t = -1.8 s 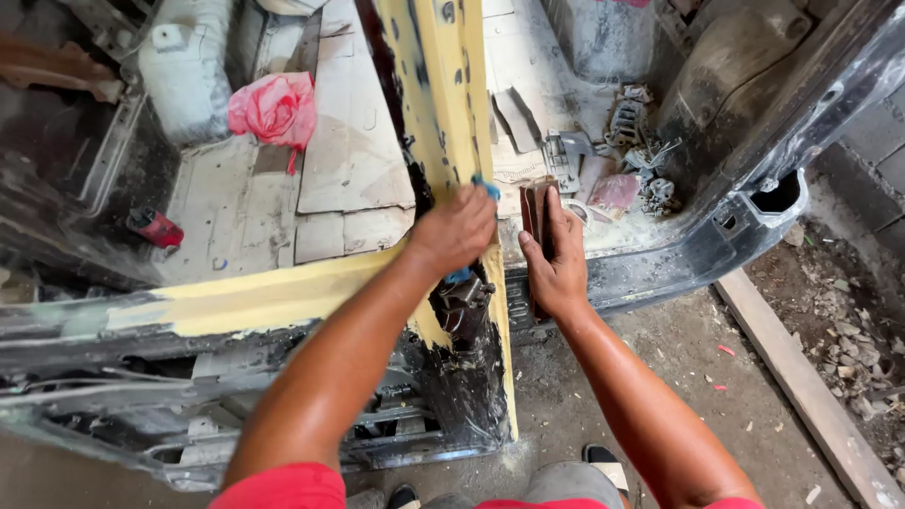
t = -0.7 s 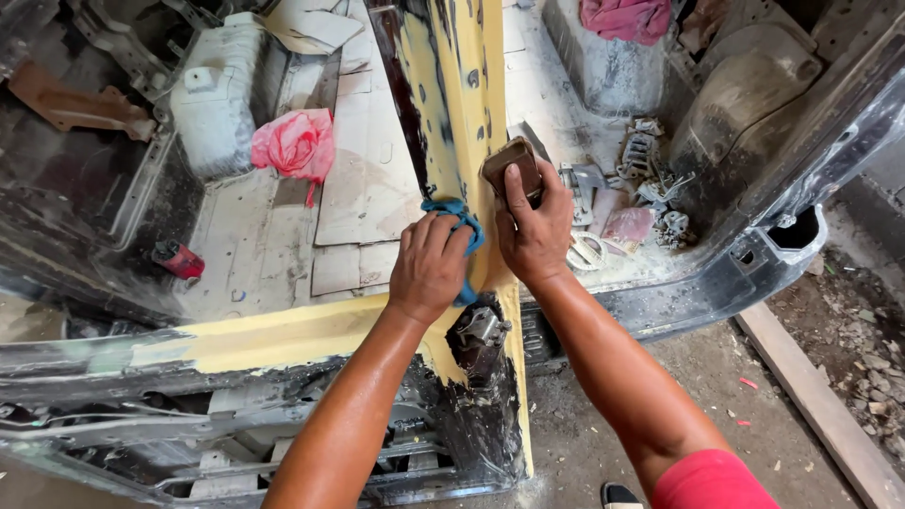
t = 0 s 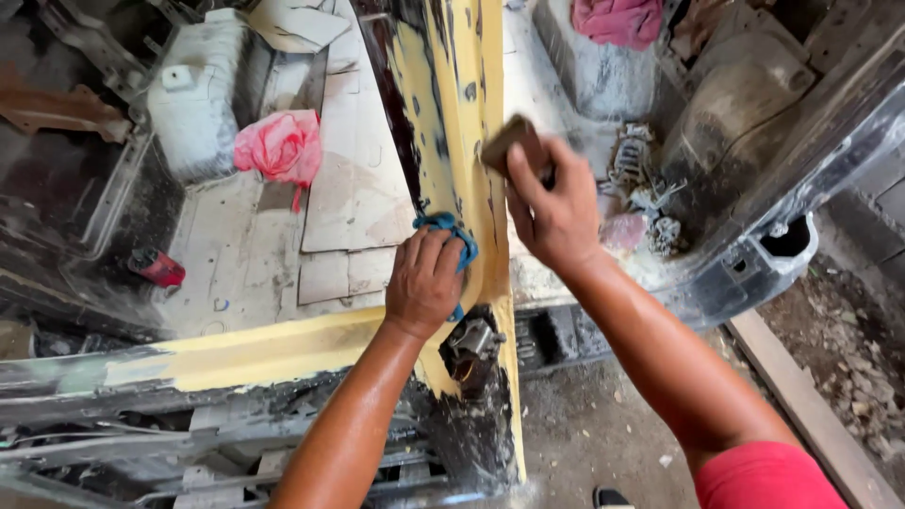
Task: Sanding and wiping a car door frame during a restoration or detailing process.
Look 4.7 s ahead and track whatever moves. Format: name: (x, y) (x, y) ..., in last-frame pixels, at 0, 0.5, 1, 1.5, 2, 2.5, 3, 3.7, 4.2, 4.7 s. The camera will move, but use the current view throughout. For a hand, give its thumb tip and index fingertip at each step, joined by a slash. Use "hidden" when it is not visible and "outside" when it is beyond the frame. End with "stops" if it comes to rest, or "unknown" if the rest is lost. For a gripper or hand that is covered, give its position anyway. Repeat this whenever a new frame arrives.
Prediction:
blue cloth: (452, 233) (435, 143) (496, 237) (450, 279) (450, 275) (459, 290) stops
red-brown sanding block: (516, 153) (524, 217) (544, 223) (485, 157) (481, 210) (479, 154) (483, 192) (482, 170) (478, 187) (477, 119)
left hand: (457, 258)/(458, 236) (450, 175)/(454, 159) (493, 280)/(484, 270) (452, 303)/(454, 288) (457, 296)/(458, 280) (458, 299)/(457, 283) (458, 301)/(452, 280) (461, 299)/(452, 282) (459, 293)/(458, 281) (461, 305)/(453, 280)
right hand: (512, 186)/(509, 149) (517, 248)/(517, 213) (536, 242)/(559, 194) (469, 193)/(502, 148) (471, 236)/(495, 191) (466, 201)/(496, 150) (471, 210)/(498, 165) (468, 198)/(498, 150) (462, 219)/(487, 172) (460, 160)/(495, 101)

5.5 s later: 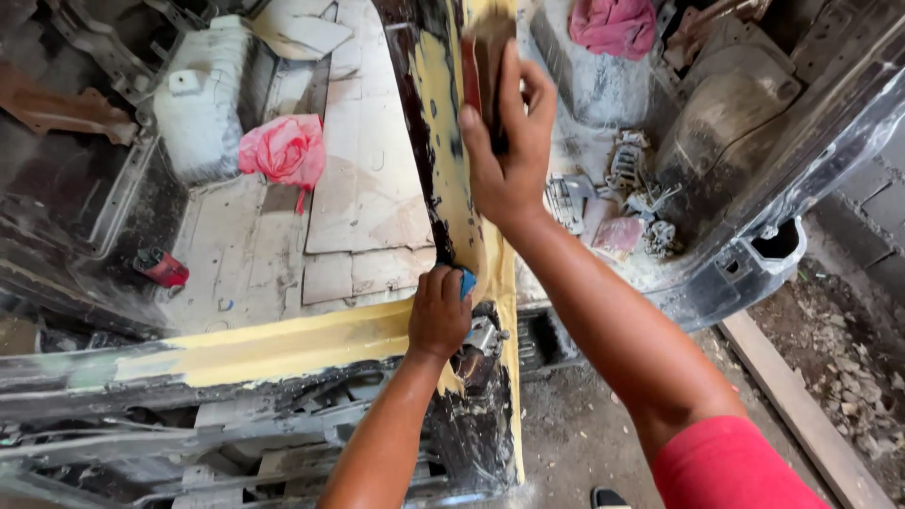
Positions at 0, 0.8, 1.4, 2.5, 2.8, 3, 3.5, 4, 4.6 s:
blue cloth: (465, 283) (451, 164) (501, 175) (503, 164) (505, 266) (503, 174) (493, 296) (441, 301) (438, 279)
red-brown sanding block: (488, 68) (506, 254) (547, 285) (569, 336) (569, 335) (558, 333) (544, 286) (480, 198) (470, 247)
left hand: (467, 294)/(459, 274) (453, 186)/(451, 157) (489, 202)/(493, 191) (499, 210)/(495, 187) (498, 293)/(493, 274) (494, 203)/(480, 196) (487, 334)/(493, 319) (435, 311)/(436, 287) (440, 275)/(434, 260)
right hand: (470, 128)/(509, 66) (502, 284)/(518, 240) (535, 290)/(560, 249) (561, 326)/(587, 292) (559, 327)/(582, 291) (547, 326)/(570, 286) (534, 294)/(557, 252) (462, 224)/(492, 179) (462, 268)/(485, 227)

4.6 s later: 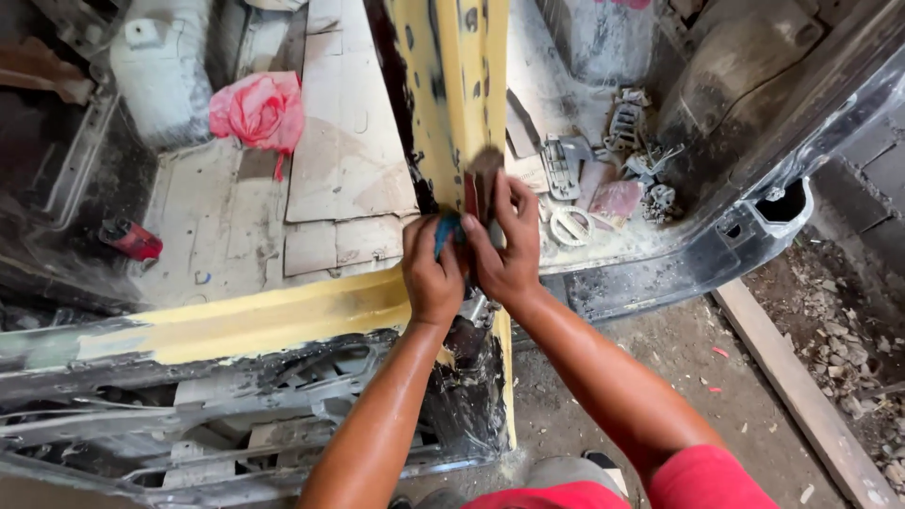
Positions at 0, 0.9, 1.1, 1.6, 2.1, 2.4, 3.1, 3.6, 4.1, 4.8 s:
blue cloth: (447, 232) (444, 201) (441, 157) (443, 176) (443, 172) (444, 171) (441, 172) (444, 183) (444, 181) (411, 67)
red-brown sanding block: (482, 195) (486, 201) (487, 166) (485, 182) (487, 211) (485, 207) (483, 169) (489, 141) (489, 153) (486, 222)
left hand: (448, 228)/(441, 211) (442, 197)/(438, 188) (437, 152)/(433, 140) (441, 172)/(438, 158) (438, 168)/(435, 156) (442, 170)/(437, 157) (440, 170)/(436, 155) (444, 181)/(442, 163) (444, 178)/(440, 162) (420, 67)/(398, 34)
right hand: (474, 219)/(499, 173) (474, 229)/(500, 183) (473, 204)/(505, 154) (474, 210)/(501, 159) (475, 240)/(499, 197) (473, 236)/(497, 191) (473, 201)/(501, 148) (474, 178)/(506, 122) (475, 184)/(506, 127) (481, 246)/(502, 197)

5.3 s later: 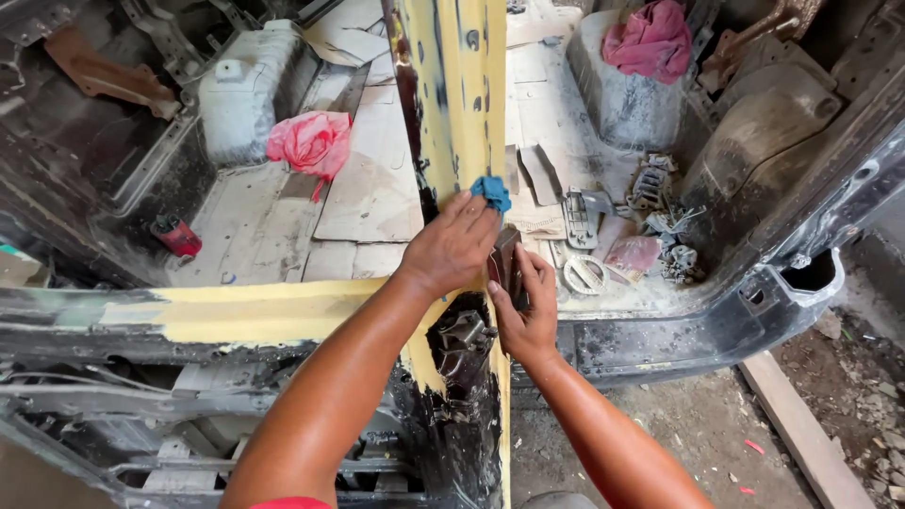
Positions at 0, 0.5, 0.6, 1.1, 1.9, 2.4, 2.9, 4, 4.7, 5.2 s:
blue cloth: (491, 194) (493, 142) (497, 207) (378, 229) (143, 309) outside outside hidden outside outside
red-brown sanding block: (505, 266) (525, 255) (526, 253) (413, 262) (239, 315) outside outside outside outside outside
left hand: (485, 242)/(491, 214) (486, 191)/(496, 162) (486, 252)/(491, 233) (378, 229)/(372, 190) (160, 325)/(116, 285) outside outside outside outside outside
right hand: (496, 283)/(521, 241) (512, 259)/(544, 215) (516, 244)/(551, 200) (410, 227)/(424, 194) (229, 268)/(211, 278) (23, 499)/outside outside outside outside outside

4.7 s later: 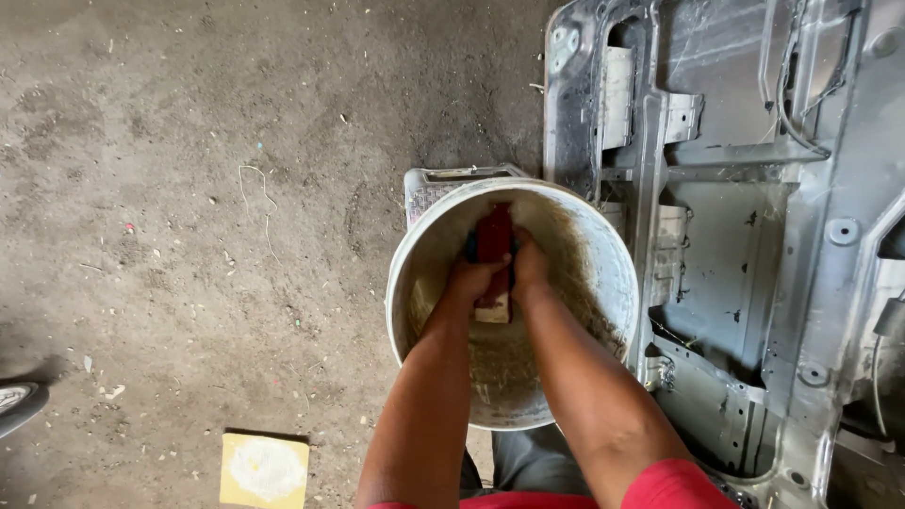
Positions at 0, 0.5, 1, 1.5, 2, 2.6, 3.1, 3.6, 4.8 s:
blue cloth: (512, 252) (497, 235) (487, 241) (498, 236) (477, 272) (470, 243) (464, 217) (487, 265) hidden
red-brown sanding block: (493, 262) (478, 284) (467, 268) (481, 269) (455, 300) (468, 297) (479, 295) (459, 304) (481, 311)
left hand: (511, 259)/(497, 263) (481, 273)/(479, 277) (489, 288)/(487, 282) (491, 285)/(492, 285) (471, 276)/(472, 283) (463, 271)/(463, 279) (487, 253)/(489, 265) (461, 262)/(466, 264) (484, 268)/(494, 301)
right hand: (518, 228)/(502, 234) (487, 236)/(498, 219) (495, 233)/(500, 222) (510, 222)/(513, 218) (484, 222)/(491, 211) (383, 230)/(390, 219) (456, 232)/(466, 207) (488, 263)/(495, 247) (500, 244)/(501, 239)

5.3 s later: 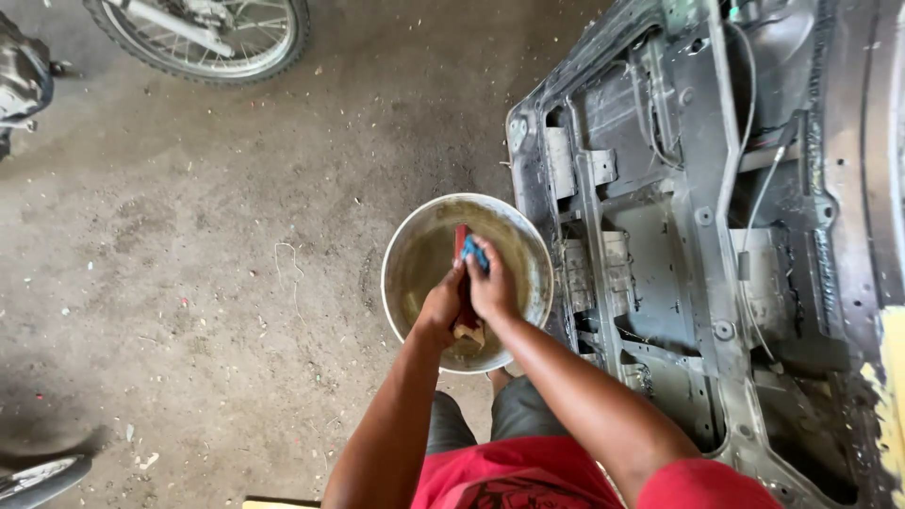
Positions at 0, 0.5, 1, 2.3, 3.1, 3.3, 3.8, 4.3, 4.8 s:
blue cloth: (474, 253) (475, 169) (477, 180) outside outside outside outside outside outside
red-brown sanding block: (464, 290) (457, 211) (453, 219) outside outside outside outside outside outside
left hand: (458, 264)/(480, 285) (454, 185)/(466, 179) (457, 207)/(469, 198) outside outside outside outside outside outside
right hand: (469, 252)/(474, 235) (466, 167)/(482, 154) (460, 184)/(480, 172) outside outside outside outside outside outside

